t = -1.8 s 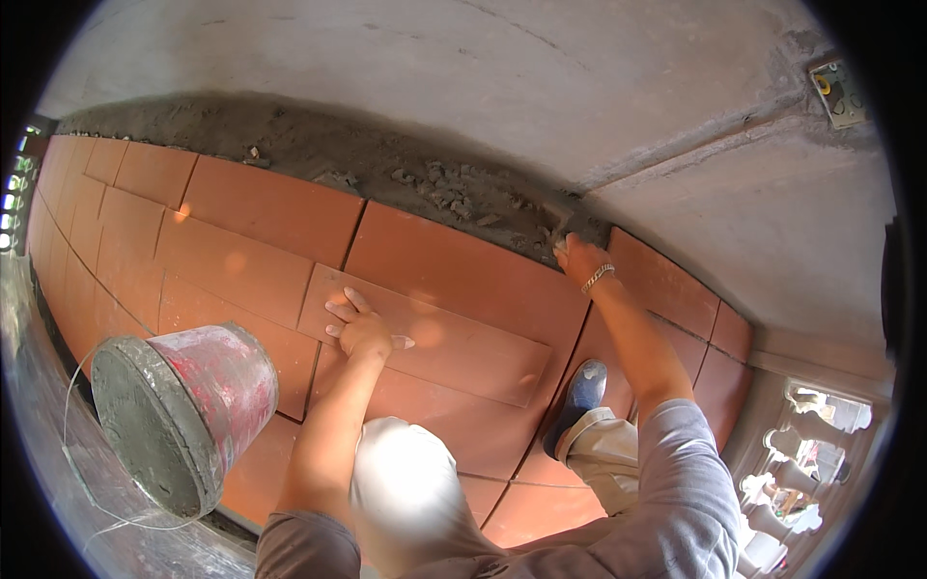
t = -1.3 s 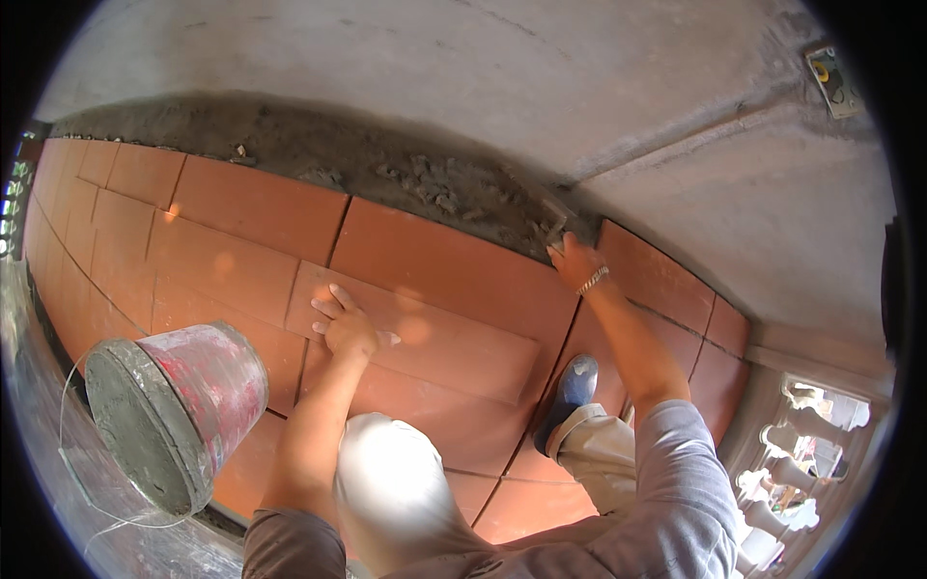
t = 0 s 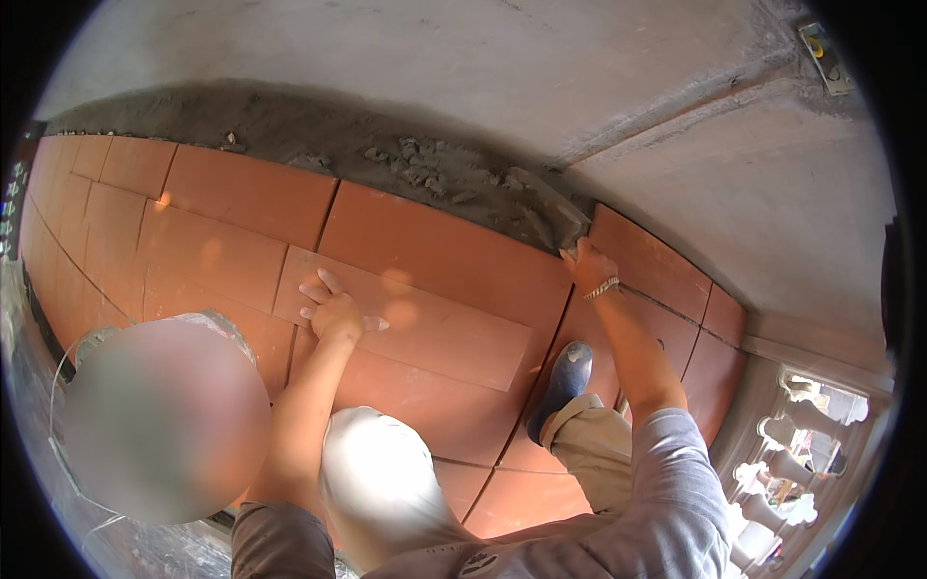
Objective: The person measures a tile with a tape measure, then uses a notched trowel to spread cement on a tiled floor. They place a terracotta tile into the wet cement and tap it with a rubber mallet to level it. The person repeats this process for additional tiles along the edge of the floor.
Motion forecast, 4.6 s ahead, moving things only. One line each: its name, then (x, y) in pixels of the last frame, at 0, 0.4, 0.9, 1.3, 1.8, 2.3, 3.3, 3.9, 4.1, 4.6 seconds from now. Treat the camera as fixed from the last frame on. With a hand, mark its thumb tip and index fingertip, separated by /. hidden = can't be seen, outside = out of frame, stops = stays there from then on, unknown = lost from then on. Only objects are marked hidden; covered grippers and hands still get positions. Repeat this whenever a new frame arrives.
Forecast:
notched trowel: (558, 214) (569, 220) (579, 212) (612, 183) (268, 282) (323, 283) (211, 377) (420, 148) (434, 146) (452, 177)
cement bucket: (159, 355) (159, 355) (159, 355) (170, 369) (201, 323) (249, 346) (219, 340) (188, 349) (185, 350) (179, 345)
left hand: (380, 328)/(318, 272) (387, 325)/(320, 274) (369, 340)/(328, 300) (110, 449)/(101, 455) (137, 450)/(116, 411) (199, 439)/(141, 381) (129, 424)/(97, 370) (105, 423)/(84, 367) stops
right hand: (562, 253)/(580, 250) (571, 248)/(589, 244) (595, 245)/(612, 230) (633, 244)/(652, 229) (389, 377)/(346, 309) (282, 336)/(289, 328) (249, 392)/(270, 370) (451, 185)/(461, 177) (433, 196)/(449, 190) (422, 203)/(435, 218)

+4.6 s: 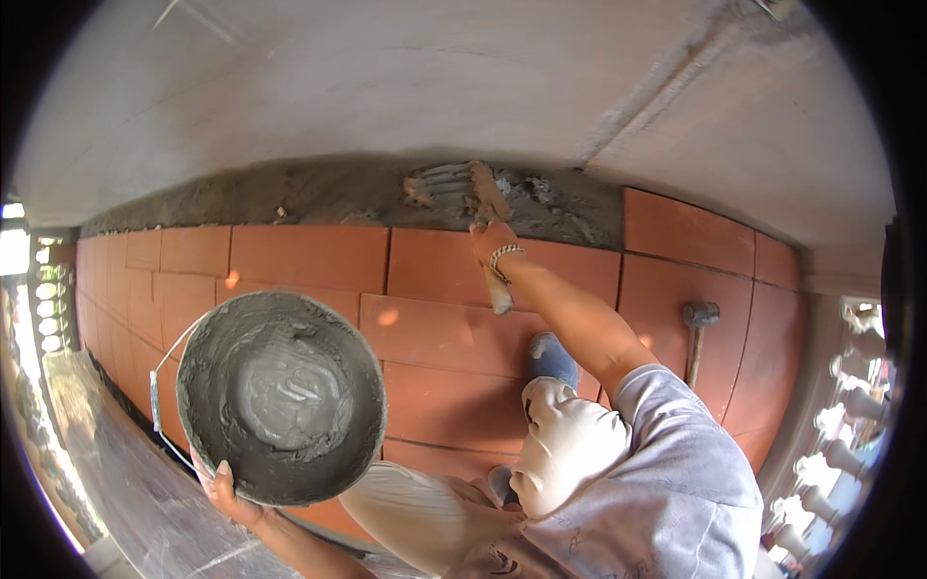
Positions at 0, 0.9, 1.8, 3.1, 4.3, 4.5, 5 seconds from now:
notched trowel: (488, 200) (614, 229) (560, 221) (465, 204) (486, 215) (514, 214) (619, 228)
left hand: (223, 468)/(196, 431) (215, 464)/(195, 430) (223, 467)/(196, 430) (223, 465)/(195, 428) (216, 464)/(196, 430) (215, 465)/(198, 431) (205, 461)/(198, 437)
right hand: (468, 230)/(483, 240) (597, 255)/(607, 260) (552, 267)/(566, 260) (465, 246)/(480, 246) (502, 257)/(508, 251) (529, 262)/(536, 256) (611, 270)/(624, 267)

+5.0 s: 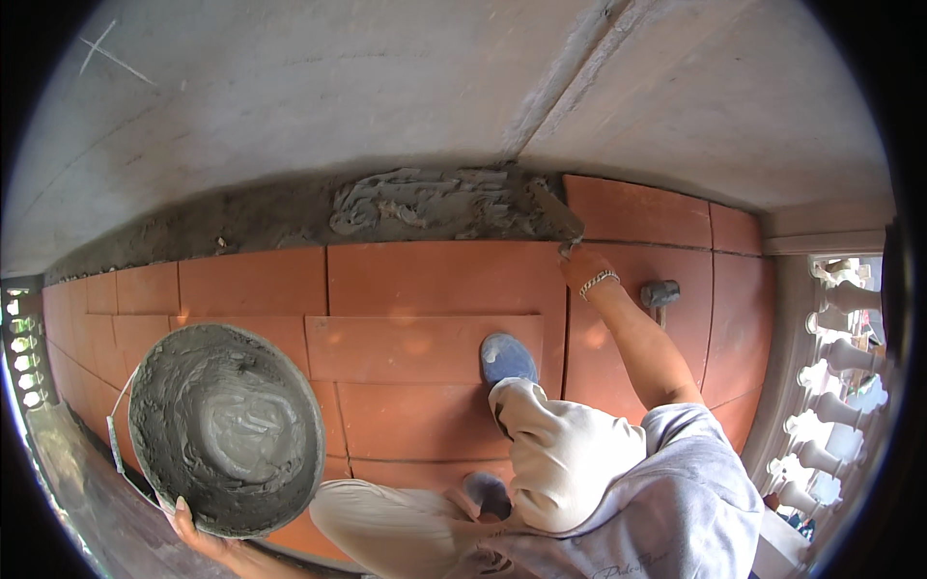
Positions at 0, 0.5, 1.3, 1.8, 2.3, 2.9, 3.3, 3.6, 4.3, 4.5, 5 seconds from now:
notched trowel: (561, 217) (558, 208) (415, 185) (460, 206) (593, 276) (609, 314) (621, 294) stops
cement bucket: (227, 430) (228, 430) (229, 430) (220, 456) (232, 465) stops
long terracotta tile: (424, 349) (424, 349) (424, 349) (424, 349) (424, 349) (424, 349) (424, 349) (433, 335) (436, 304) (457, 275) (449, 215)
left hand: (175, 502)/(166, 479) (178, 501)/(164, 475) (182, 505)/(167, 478) (180, 522)/(183, 500) (237, 527)/(242, 510) (330, 353)/(313, 347) (335, 342)/(309, 343) (329, 331)/(300, 342) (309, 317)/(306, 324) (275, 285)/(284, 289) (279, 200)/(281, 212)
right hand: (558, 262)/(573, 257) (551, 258)/(569, 250) (440, 230)/(456, 217) (462, 237)/(473, 228) (589, 315)/(595, 309) (592, 342)/(606, 329) (540, 323)/(548, 324) (534, 302)/(542, 305) (535, 251)/(542, 248) (600, 268)/(569, 240) (516, 250)/(506, 255)

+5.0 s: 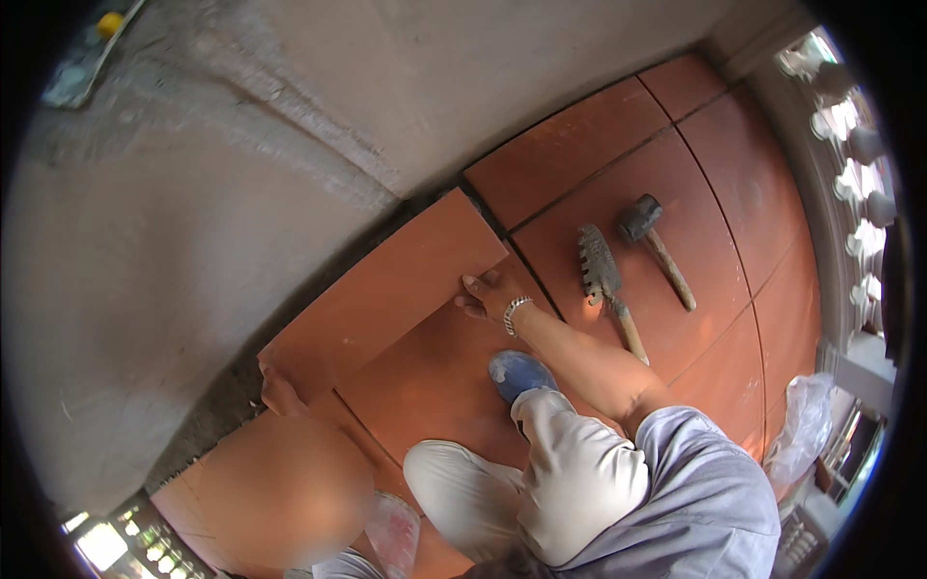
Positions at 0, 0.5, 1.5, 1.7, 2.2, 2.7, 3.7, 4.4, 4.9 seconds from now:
long terracotta tile: (387, 289) (399, 271) (394, 274) (389, 275) (398, 272) (409, 264) (397, 268) stops
rubber mallet: (655, 243) (655, 243) (655, 243) (655, 243) (655, 243) (655, 243) (652, 224) (466, 244) (468, 242)
left hand: (261, 362)/(272, 363) (275, 330)/(287, 334) (293, 326)/(297, 338) (296, 324)/(297, 337) (392, 297)/(347, 280) unknown
right hand: (466, 277)/(463, 283) (469, 255)/(470, 270) (491, 235)/(495, 209) (479, 239)/(478, 202) (482, 237)/(473, 193) (484, 234)/(476, 191) (651, 261)/(661, 262) (495, 272)/(514, 275) (496, 271)/(513, 271)

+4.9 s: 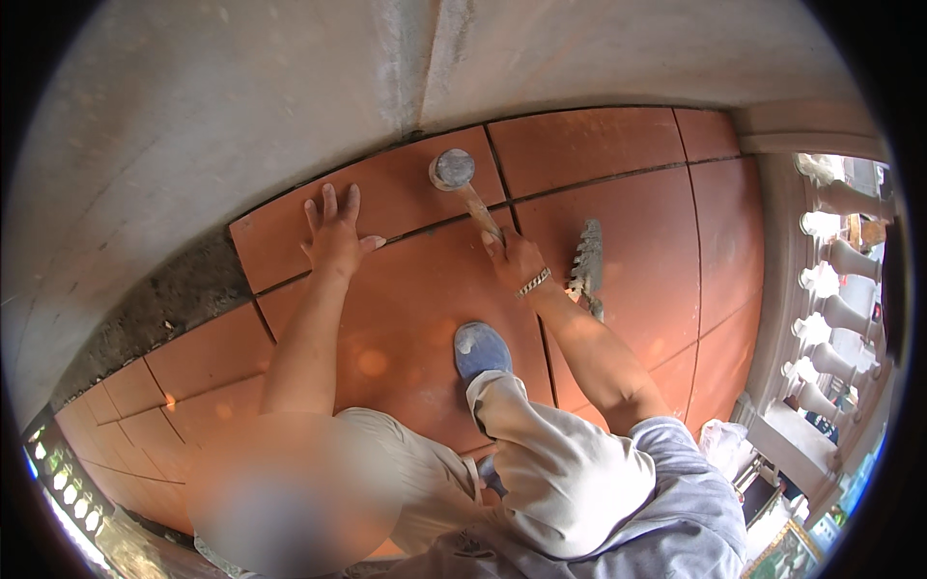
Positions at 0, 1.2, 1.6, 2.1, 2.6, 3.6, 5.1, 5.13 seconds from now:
rubber mallet: (471, 197) (381, 225) (394, 226) (445, 199) (464, 187) (472, 195) (301, 246) (302, 246)
left hand: (375, 244)/(354, 189) (369, 279)/(335, 253) (366, 280)/(334, 255) (412, 232)/(383, 182) unknown
right hand: (485, 236)/(498, 241) (423, 253)/(442, 246) (432, 253)/(451, 244) (461, 239)/(475, 244) (479, 229)/(492, 238) (486, 236)/(498, 246) (350, 256)/(375, 245) (351, 257)/(376, 246)

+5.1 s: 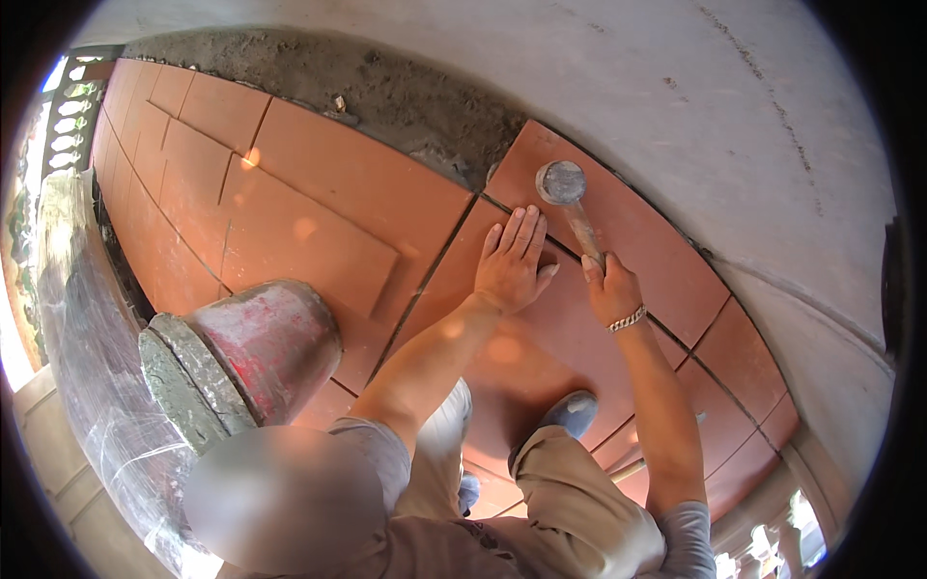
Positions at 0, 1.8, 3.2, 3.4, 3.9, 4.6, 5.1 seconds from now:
rubber mallet: (575, 216) (663, 306) (659, 309) (663, 319) (706, 342) (676, 320) (624, 269)
left hand: (549, 270)/(540, 218) (588, 262)/(610, 199) unknown
right hand: (583, 260)/(598, 271) (642, 344)/(630, 351) (645, 346)/(637, 351) (647, 360)/(639, 366) (687, 364)/(672, 375) (654, 358)/(649, 365) (621, 314)/(627, 318)

